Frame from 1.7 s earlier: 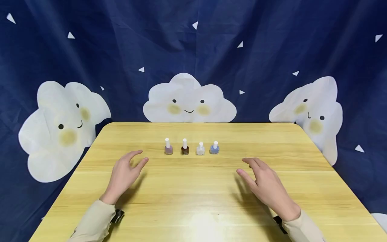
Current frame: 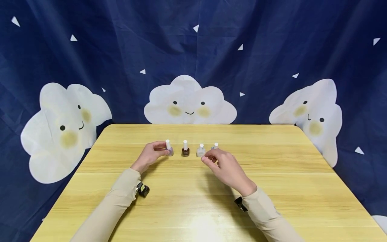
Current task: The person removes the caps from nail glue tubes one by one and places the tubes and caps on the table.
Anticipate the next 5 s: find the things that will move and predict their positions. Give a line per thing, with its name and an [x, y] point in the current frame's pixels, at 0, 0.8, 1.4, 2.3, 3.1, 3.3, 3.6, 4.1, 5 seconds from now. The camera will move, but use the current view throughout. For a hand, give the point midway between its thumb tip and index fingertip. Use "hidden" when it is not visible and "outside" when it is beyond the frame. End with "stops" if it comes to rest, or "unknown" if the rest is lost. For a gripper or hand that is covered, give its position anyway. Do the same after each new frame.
purple nail polish bottle: [169, 152] [175, 158] [184, 167] [197, 177] stops
white cap with purple brush: [168, 144] [174, 150] [184, 160] [197, 169] stops
left hand: [167, 149] [172, 157] [183, 166] [196, 176] [197, 179] stops
right hand: [201, 159] [200, 160] [199, 164] [195, 171] [194, 173] stops

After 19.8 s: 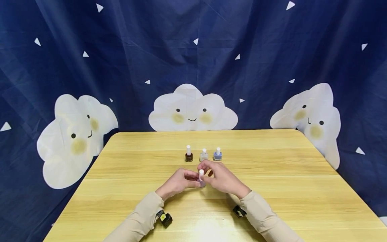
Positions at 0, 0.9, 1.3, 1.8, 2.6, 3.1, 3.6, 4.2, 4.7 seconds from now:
purple nail polish bottle: [202, 183] [202, 182] [202, 182] [202, 182] [202, 182] [202, 182] [198, 181] [185, 175] [174, 171]
white cap with purple brush: [201, 174] [202, 173] [204, 171] [207, 169] [206, 164] [206, 160] [200, 168] [194, 168] [183, 169]
left hand: [200, 184] [201, 183] [201, 184] [200, 183] [200, 183] [200, 183] [197, 183] [184, 177] [173, 172]
right hand: [198, 175] [198, 173] [200, 171] [205, 170] [207, 166] [205, 163] [199, 170] [191, 172] [182, 173]

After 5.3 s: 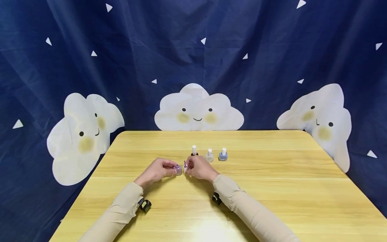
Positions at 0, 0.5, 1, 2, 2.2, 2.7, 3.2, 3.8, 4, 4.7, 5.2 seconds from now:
dark red nail polish bottle: [195, 153] [195, 153] [195, 153] [193, 155] [195, 155] [199, 161] [204, 170] [209, 178] [210, 180] [211, 182] [211, 183]
left hand: [176, 171] [175, 172] [169, 175] [165, 181] [165, 182] [169, 185] [181, 187] [199, 183] [204, 183] [212, 186] [211, 187]
right hand: [185, 173] [186, 173] [191, 162] [191, 148] [192, 149] [197, 155] [201, 164] [206, 173] [208, 174] [209, 178] [208, 178]

